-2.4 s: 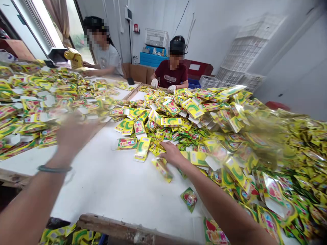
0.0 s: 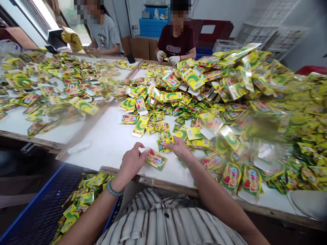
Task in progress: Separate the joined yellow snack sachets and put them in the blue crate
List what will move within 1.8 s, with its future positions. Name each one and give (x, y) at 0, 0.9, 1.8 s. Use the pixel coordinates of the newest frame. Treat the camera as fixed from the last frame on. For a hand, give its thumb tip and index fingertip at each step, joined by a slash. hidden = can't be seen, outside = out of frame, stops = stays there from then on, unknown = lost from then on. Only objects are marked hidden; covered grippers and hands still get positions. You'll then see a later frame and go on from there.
yellow watermelon-print snack packet: (155, 159) (151, 153) (156, 156)
left hand: (148, 149)/(145, 148) (157, 148)/(153, 146) (166, 153)/(162, 149)

